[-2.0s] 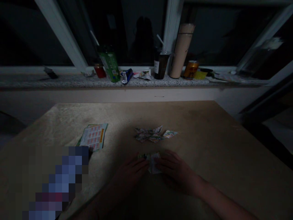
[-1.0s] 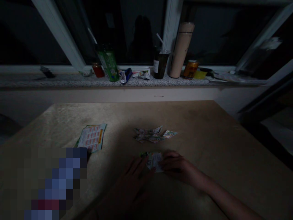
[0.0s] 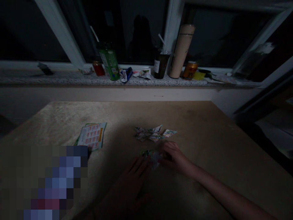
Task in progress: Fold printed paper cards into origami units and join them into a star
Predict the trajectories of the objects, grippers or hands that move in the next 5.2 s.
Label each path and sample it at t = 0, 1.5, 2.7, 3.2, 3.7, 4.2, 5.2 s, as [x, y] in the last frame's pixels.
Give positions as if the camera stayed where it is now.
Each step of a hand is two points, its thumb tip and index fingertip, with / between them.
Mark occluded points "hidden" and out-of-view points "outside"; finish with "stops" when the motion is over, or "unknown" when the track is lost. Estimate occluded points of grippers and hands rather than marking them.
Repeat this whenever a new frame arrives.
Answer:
left hand: [148, 196]/[155, 165] [151, 197]/[157, 168] [152, 198]/[157, 168] [154, 201]/[159, 168] [153, 203]/[158, 167] [155, 205]/[158, 167] [153, 203]/[157, 166]
right hand: [159, 160]/[159, 156] [154, 154]/[156, 152] [154, 153]/[155, 152] [154, 153]/[155, 151] [154, 152]/[155, 151] [161, 169]/[155, 163] [161, 171]/[157, 165]

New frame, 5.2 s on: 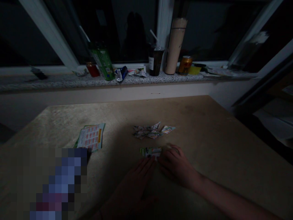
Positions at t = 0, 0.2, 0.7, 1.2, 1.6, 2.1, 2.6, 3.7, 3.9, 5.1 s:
right hand: [161, 167]/[157, 162] [161, 165]/[157, 160] [161, 163]/[159, 155] [162, 159]/[161, 153] [161, 159]/[161, 153] [161, 160]/[158, 156] [165, 154]/[162, 150] [160, 169]/[156, 164] [162, 164]/[158, 161] [166, 157]/[161, 153]

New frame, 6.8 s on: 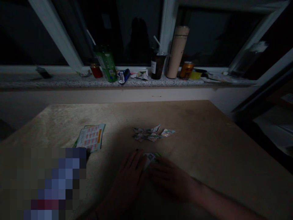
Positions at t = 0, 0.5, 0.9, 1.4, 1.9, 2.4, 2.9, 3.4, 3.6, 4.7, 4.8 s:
partly folded printed paper card: [150, 159] [151, 163] [152, 163] [152, 163] [153, 163] [154, 164] [153, 164] [154, 165] [154, 165] [152, 163] [152, 163]
left hand: [143, 170]/[148, 158] [139, 170]/[152, 160] [150, 176]/[153, 161] [149, 171]/[154, 162] [149, 169]/[153, 161] [149, 171]/[154, 161] [147, 167]/[154, 155] [151, 183]/[157, 162] [153, 193]/[159, 165] [152, 189]/[158, 163] [152, 190]/[158, 163]
right hand: [156, 189]/[148, 181] [161, 170]/[153, 162] [160, 170]/[154, 165] [160, 172]/[155, 166] [162, 169]/[166, 169] [159, 170]/[161, 164] [158, 166]/[158, 165] [160, 162]/[160, 163] [160, 160]/[160, 160] [160, 176]/[152, 160] [161, 179]/[152, 160]

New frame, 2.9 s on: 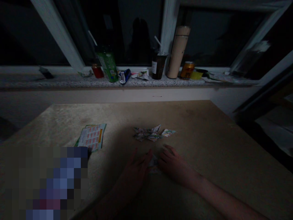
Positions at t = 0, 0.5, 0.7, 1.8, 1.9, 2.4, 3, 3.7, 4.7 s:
left hand: [147, 167]/[154, 155] [151, 183]/[158, 161] [153, 193]/[159, 165] [153, 189]/[158, 163] [152, 189]/[158, 163] [148, 179]/[152, 157] [155, 195]/[152, 166] [155, 195]/[153, 166] [157, 203]/[152, 166]
right hand: [158, 166]/[159, 165] [160, 162]/[161, 163] [161, 160]/[161, 160] [160, 176]/[152, 160] [161, 179]/[153, 159] [163, 187]/[152, 163] [162, 187]/[152, 163] [161, 186]/[151, 165] [162, 171]/[156, 167]

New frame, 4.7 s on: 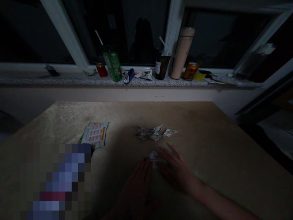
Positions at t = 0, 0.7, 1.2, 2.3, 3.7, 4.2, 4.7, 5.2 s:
left hand: [158, 201]/[154, 164] [158, 200]/[154, 165] [156, 198]/[154, 164] [156, 199]/[153, 165] [149, 169]/[150, 152] [147, 167]/[153, 155] [148, 169]/[153, 156] [146, 168]/[152, 158]
right hand: [163, 170]/[157, 166] [168, 167]/[162, 165] [169, 166]/[164, 166] [163, 182]/[152, 165] [161, 177]/[152, 166] [164, 165]/[157, 155] [164, 164]/[160, 163] [165, 164]/[164, 164]

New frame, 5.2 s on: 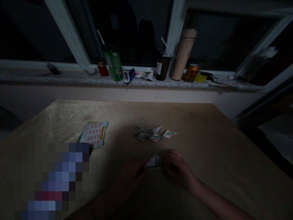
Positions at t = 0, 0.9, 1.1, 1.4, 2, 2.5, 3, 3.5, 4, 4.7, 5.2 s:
partly folded printed paper card: [154, 163] [155, 168] [154, 168] [156, 167] [154, 164] [152, 166] [154, 168] [154, 169] [154, 168] [156, 169] [157, 176]
left hand: [144, 169]/[150, 159] [141, 166]/[151, 164] [140, 166]/[151, 163] [145, 177]/[158, 165] [146, 163]/[139, 146] [156, 173]/[154, 170] [156, 170]/[155, 171] [156, 171]/[154, 173] [156, 172]/[154, 175] [156, 170]/[154, 172] [159, 174]/[157, 176]
right hand: [164, 166]/[162, 165] [166, 168]/[161, 166] [166, 168]/[161, 166] [165, 169]/[163, 170] [172, 168]/[166, 168] [171, 174]/[163, 172] [164, 172]/[163, 173] [164, 180]/[163, 177] [163, 173]/[164, 180] [164, 163]/[164, 175] [162, 168]/[164, 180]

